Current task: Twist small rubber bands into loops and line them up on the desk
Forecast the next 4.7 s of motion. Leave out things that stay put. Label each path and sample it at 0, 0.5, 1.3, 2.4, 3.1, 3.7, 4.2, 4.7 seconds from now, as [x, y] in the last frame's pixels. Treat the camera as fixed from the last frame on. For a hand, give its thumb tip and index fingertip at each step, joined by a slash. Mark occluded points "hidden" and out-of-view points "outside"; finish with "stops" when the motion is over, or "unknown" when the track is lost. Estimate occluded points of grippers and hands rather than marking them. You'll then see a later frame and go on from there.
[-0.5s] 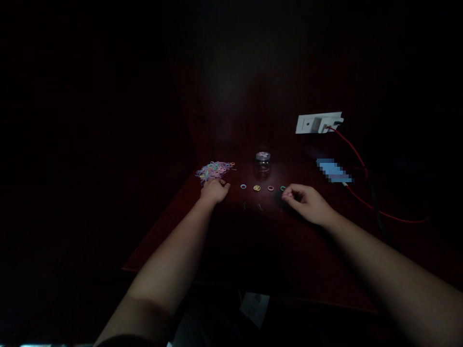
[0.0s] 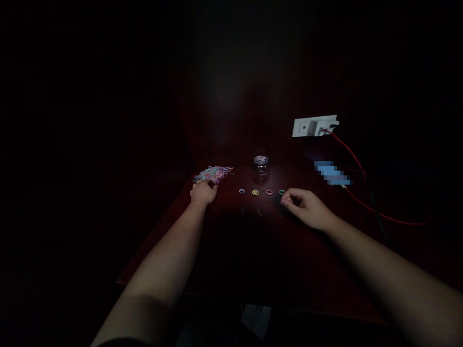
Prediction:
left hand: [218, 185]/[212, 183] [212, 183]/[211, 181] [215, 178]/[215, 176] [269, 202]/[272, 200] [269, 203]/[270, 201] stops
right hand: [282, 202]/[284, 206] [283, 202]/[285, 206] [282, 202]/[285, 206] [278, 204]/[276, 204] [278, 204]/[277, 204] [278, 204]/[277, 205] [280, 201]/[278, 203] [276, 207]/[274, 206]

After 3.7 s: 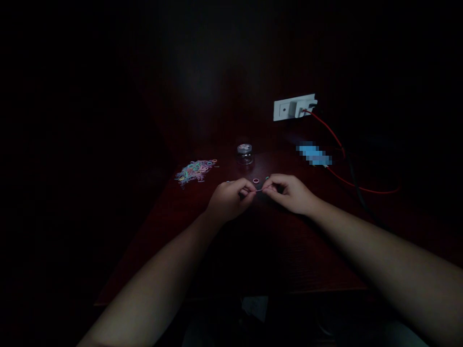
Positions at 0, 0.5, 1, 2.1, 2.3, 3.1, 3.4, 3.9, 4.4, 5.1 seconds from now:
small pink rubber band: [259, 191] [259, 190] [258, 193] [277, 172] [273, 175] [260, 192] stops
left hand: [253, 194]/[255, 193] [252, 193]/[254, 193] [253, 195]/[254, 193] [245, 204]/[248, 201] [245, 204]/[250, 200] [253, 195]/[255, 195] [252, 193]/[253, 195] [250, 191]/[251, 194] [255, 196]/[256, 197] [252, 196]/[253, 196]
right hand: [264, 192]/[264, 194] [265, 189]/[264, 191] [263, 196]/[261, 195] [283, 172]/[282, 175] [279, 176]/[279, 178] [266, 192]/[265, 194] [264, 192]/[264, 194] [266, 191]/[266, 194] [263, 196]/[263, 199] [265, 196]/[263, 196]

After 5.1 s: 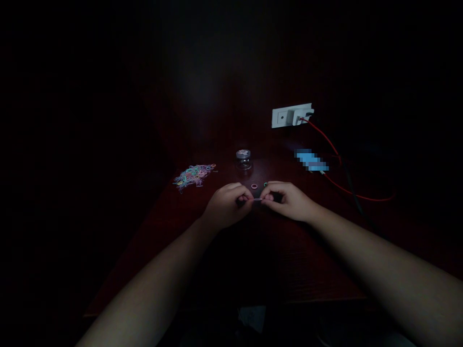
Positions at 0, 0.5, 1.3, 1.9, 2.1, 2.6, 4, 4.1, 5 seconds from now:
left hand: [251, 201]/[252, 202] [252, 202]/[254, 201] [251, 203]/[253, 203] [251, 202]/[254, 203] [251, 201]/[253, 204] [251, 203]/[254, 204] [257, 208]/[257, 200] [257, 208]/[257, 201] [255, 203]/[257, 204]

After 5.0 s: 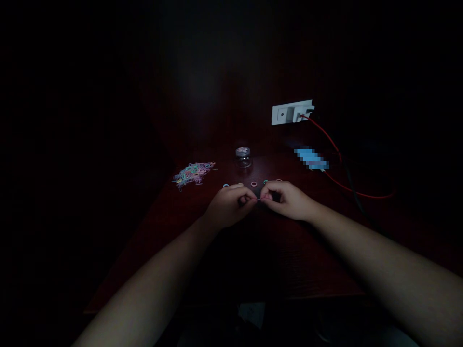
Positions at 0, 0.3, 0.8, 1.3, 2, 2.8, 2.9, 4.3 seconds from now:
small pink rubber band: [259, 200] [272, 193] [282, 198] [282, 200] hidden hidden hidden [280, 200]
left hand: [254, 201]/[256, 202] [252, 201]/[253, 202] [251, 201]/[252, 203] [250, 201]/[252, 203] [250, 201]/[251, 204] [243, 196]/[243, 200] [240, 194]/[240, 197] [208, 188]/[200, 181]
right hand: [264, 201]/[264, 203] [280, 195]/[280, 196] [289, 202]/[288, 202] [284, 207]/[287, 206] [277, 198]/[284, 201] [275, 197]/[283, 201] [276, 202]/[284, 203] [273, 192]/[285, 201]

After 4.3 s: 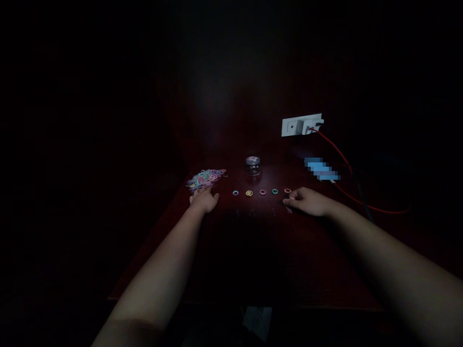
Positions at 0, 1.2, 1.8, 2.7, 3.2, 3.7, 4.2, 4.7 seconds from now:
small pale blue rubber band: hidden hidden [259, 190] [272, 192] [281, 193] [278, 195] [270, 202] [270, 202]
left hand: [218, 193]/[211, 186] [214, 188]/[215, 186] [257, 192]/[258, 189] [263, 199]/[263, 195] [257, 200]/[260, 195] [257, 199]/[258, 194] [264, 206]/[268, 198] [265, 207]/[268, 201]
right hand: [282, 201]/[293, 210] [286, 197]/[292, 202] [270, 203]/[268, 194] [278, 194]/[277, 195] [284, 192]/[283, 194] [281, 195]/[280, 196] [274, 201]/[272, 203] [274, 202]/[272, 204]

